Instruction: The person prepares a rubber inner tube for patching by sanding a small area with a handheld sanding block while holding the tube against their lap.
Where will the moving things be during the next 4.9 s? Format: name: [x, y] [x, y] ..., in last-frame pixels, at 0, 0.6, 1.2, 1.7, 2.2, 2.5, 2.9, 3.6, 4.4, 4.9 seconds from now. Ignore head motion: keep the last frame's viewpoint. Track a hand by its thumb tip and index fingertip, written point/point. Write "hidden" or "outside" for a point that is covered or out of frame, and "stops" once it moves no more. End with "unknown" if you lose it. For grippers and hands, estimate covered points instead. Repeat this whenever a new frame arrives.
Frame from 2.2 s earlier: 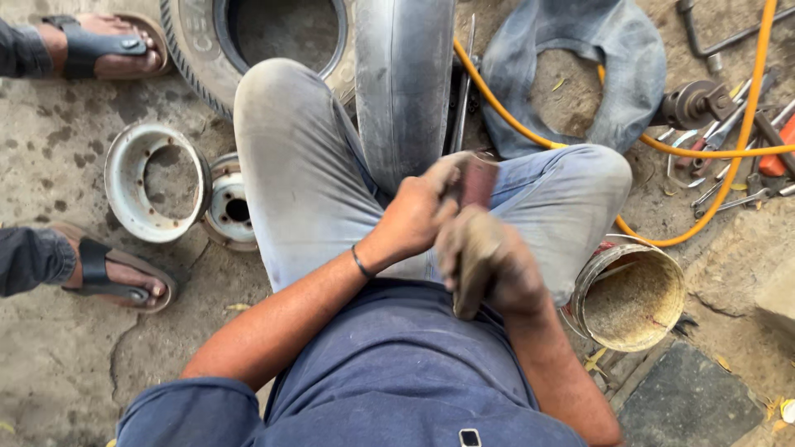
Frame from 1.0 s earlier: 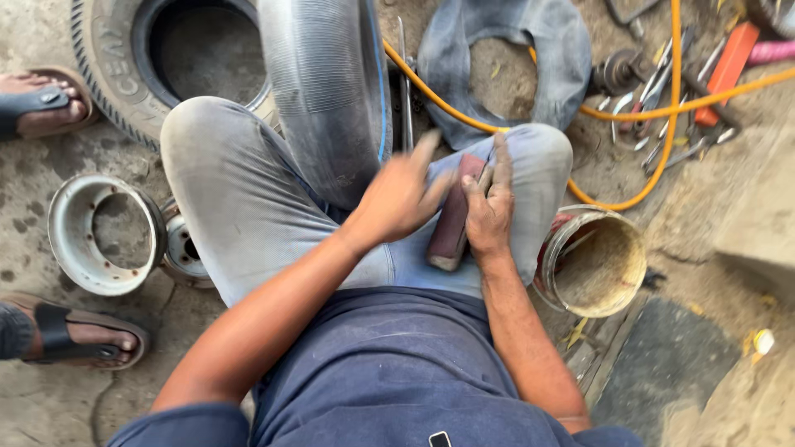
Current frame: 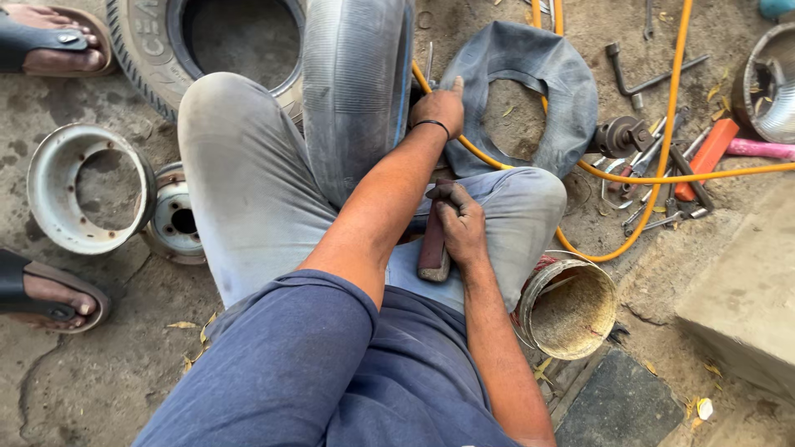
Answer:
reddish sanding block: [436, 233] [436, 232] [436, 232] [436, 250] [438, 259] [436, 255] [434, 251] [439, 241] [444, 258] [462, 264]
inflated grey inner tube: [356, 87] [356, 87] [356, 87] [356, 87] [356, 87] [356, 87] [356, 87] [356, 87] [376, 100] [428, 125]
deflated grey inner tube: [518, 103] [518, 102] [520, 101] [519, 113] [519, 116] [524, 116] [523, 118] [519, 126] [537, 140] [537, 140]
left hand: [451, 112]/[456, 74] [448, 119]/[458, 77] [457, 113]/[466, 72] [466, 109]/[466, 81] [487, 86]/[459, 70] [473, 88]/[464, 79] [470, 80]/[472, 88] [467, 85]/[468, 92] [309, 86]/[384, 16] [392, 139]/[491, 113]
right hand: [442, 206]/[433, 193] [440, 205]/[431, 193] [439, 206]/[430, 191] [441, 218]/[433, 205] [444, 223]/[434, 209] [441, 220]/[433, 206] [439, 221]/[430, 205] [444, 212]/[437, 197] [441, 242]/[480, 193] [462, 250]/[507, 215]

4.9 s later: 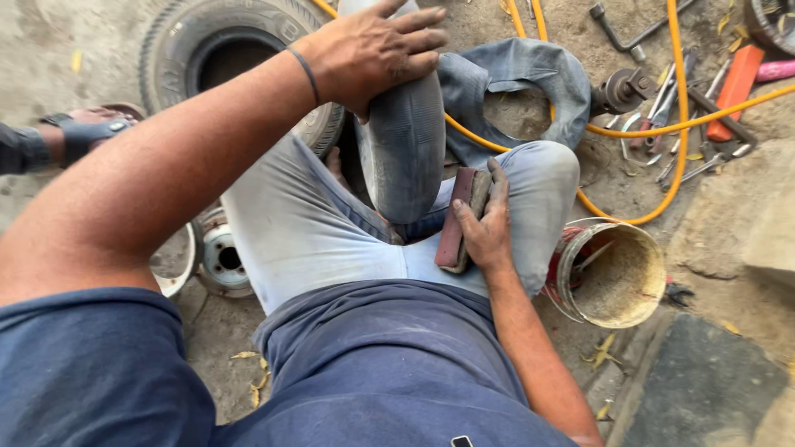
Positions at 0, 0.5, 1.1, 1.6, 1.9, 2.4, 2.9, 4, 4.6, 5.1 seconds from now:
reddish sanding block: [461, 220] [471, 220] [443, 182] [416, 30] [389, 64] [419, 95] [350, 162] [356, 204] [428, 111] [359, 188]
inflated grey inner tube: [400, 106] [327, 67] [309, 129] [287, 118] [277, 123] [273, 134] [271, 135] [273, 162] [276, 162] [265, 161]
left hand: [360, 113]/[434, 60] [282, 115]/[263, 14] [314, 162]/[318, 48] [316, 152]/[329, 39] [320, 150]/[326, 37] [315, 160]/[322, 52] [321, 157]/[322, 53] [325, 180]/[336, 73] stops
right hand: [456, 205]/[491, 162] [468, 203]/[503, 159] [452, 159]/[456, 142] [411, 58]/[423, 45] [402, 29]/[418, 28] [445, 45]/[451, 51] [383, 98]/[377, 93] [376, 120]/[375, 104] [427, 52]/[435, 51] [385, 125]/[385, 113]

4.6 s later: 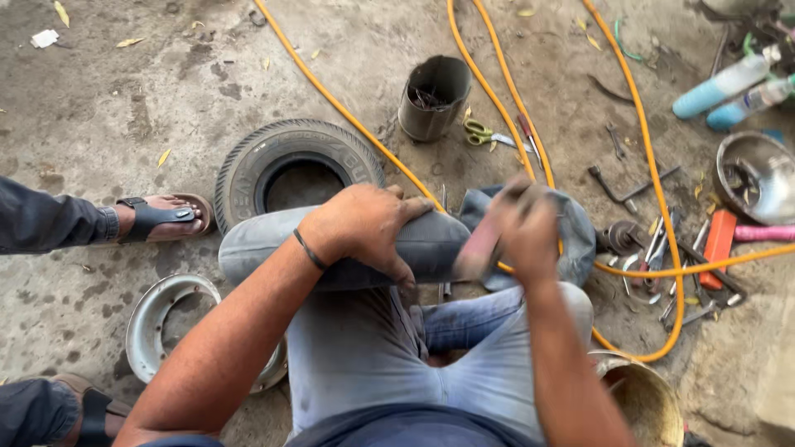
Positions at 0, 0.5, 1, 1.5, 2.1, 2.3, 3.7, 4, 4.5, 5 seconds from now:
reddish sanding block: [489, 232] [427, 288] [472, 237] [493, 216] [448, 274] [488, 228] [486, 219] [446, 268] [495, 200] [471, 255]
inflated grey inner tube: [342, 251] [332, 246] [345, 243] [348, 242] [342, 242] [338, 246] [342, 242] [331, 239] [341, 236] [332, 238]
right hand: [494, 190]/[499, 189] [456, 239]/[458, 230] [478, 215]/[482, 208] [487, 199]/[494, 191] [475, 223]/[479, 211] [492, 203]/[493, 196] [485, 208]/[489, 200] [466, 219]/[471, 210] [488, 185]/[492, 181] [485, 209]/[485, 202]

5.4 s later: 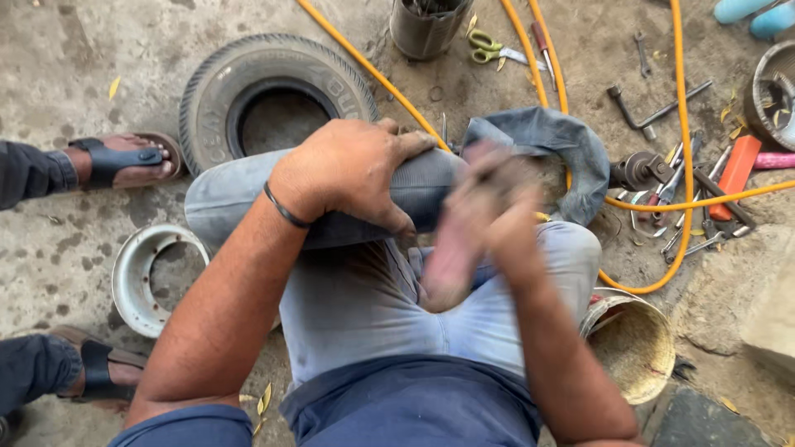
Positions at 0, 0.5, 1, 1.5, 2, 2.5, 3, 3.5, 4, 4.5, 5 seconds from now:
reddish sanding block: [460, 232] [452, 214] [497, 142] [471, 197] [436, 239] [491, 163] [488, 164] [417, 265] [462, 176] [479, 145] [439, 233]
left hand: [405, 235]/[428, 142] [404, 233]/[426, 140] [417, 221]/[430, 145] [402, 151]/[406, 147] [401, 151]/[401, 150] [408, 155]/[403, 155] [413, 144]/[409, 142] [411, 148]/[405, 146] stops
right hand: [499, 160]/[503, 148] [487, 157]/[485, 150] [503, 115]/[506, 111] [480, 157]/[480, 146] [461, 168]/[468, 155] [490, 144]/[494, 134] [506, 128]/[508, 129] [477, 156]/[480, 144] [469, 138]/[470, 131] [487, 119]/[490, 115] [471, 157]/[471, 144]

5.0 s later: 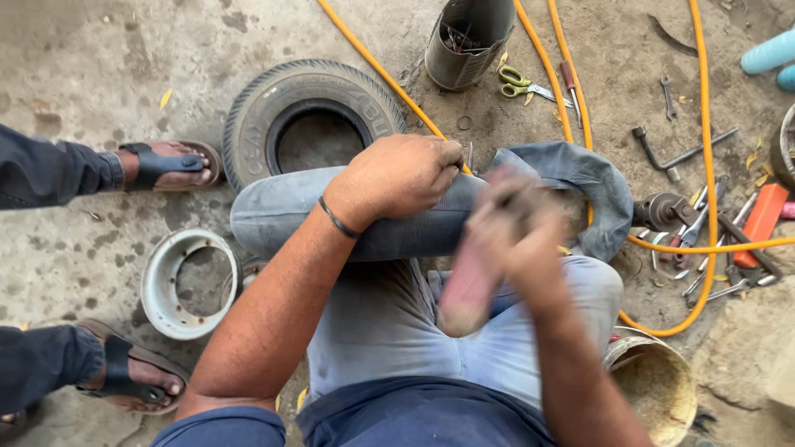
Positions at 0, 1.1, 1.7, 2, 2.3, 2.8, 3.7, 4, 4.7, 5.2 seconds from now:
reddish sanding block: [476, 258] [510, 207] [495, 217] [458, 262] [491, 243] [479, 242] [539, 180] [531, 195] [514, 231] [539, 194]
right hand: [517, 189]/[518, 177] [528, 165]/[525, 156] [506, 185]/[513, 177] [492, 202]/[500, 193] [528, 178]/[528, 169] [496, 190]/[504, 177] [547, 158]/[552, 154] [535, 182]/[542, 176] [549, 181]/[553, 172] [554, 174]/[559, 171]

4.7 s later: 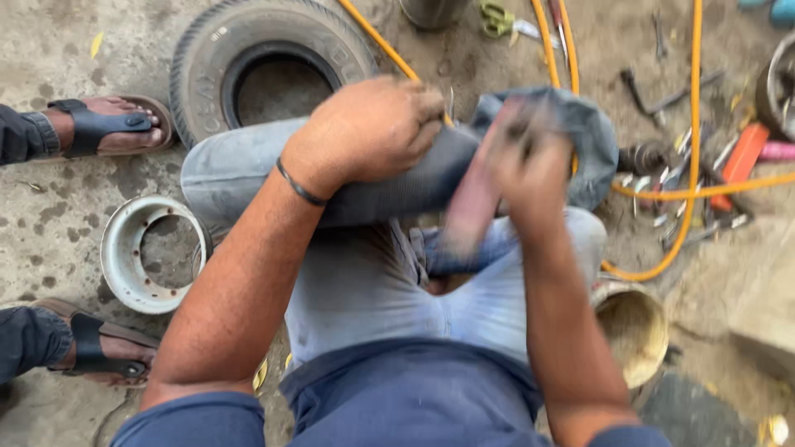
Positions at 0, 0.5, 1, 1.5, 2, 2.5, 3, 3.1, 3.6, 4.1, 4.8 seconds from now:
reddish sanding block: [484, 181] [507, 137] [493, 184] [436, 237] [489, 152] [501, 131] [471, 232] [471, 188] [496, 135] [488, 171] [478, 134]
inflated grey inner tube: [330, 173] [326, 173] [323, 172] [323, 171] [321, 176] [314, 179] [308, 172] [315, 177] [316, 182] [313, 182] [313, 188]
left hand: [429, 126]/[418, 121] [422, 120]/[415, 118] [418, 120]/[410, 116] [419, 116]/[410, 115] [420, 122]/[407, 120] [418, 125]/[408, 122] [416, 123]/[404, 122] [418, 126]/[407, 126] stops
right hand: [517, 125]/[520, 115] [520, 114]/[525, 110] [499, 142]/[508, 140] [467, 175]/[479, 168] [502, 123]/[504, 116] [507, 97]/[511, 99] [474, 172]/[482, 163] [484, 144]/[488, 135] [507, 112]/[509, 111] [504, 115]/[504, 112] [483, 105]/[487, 102]

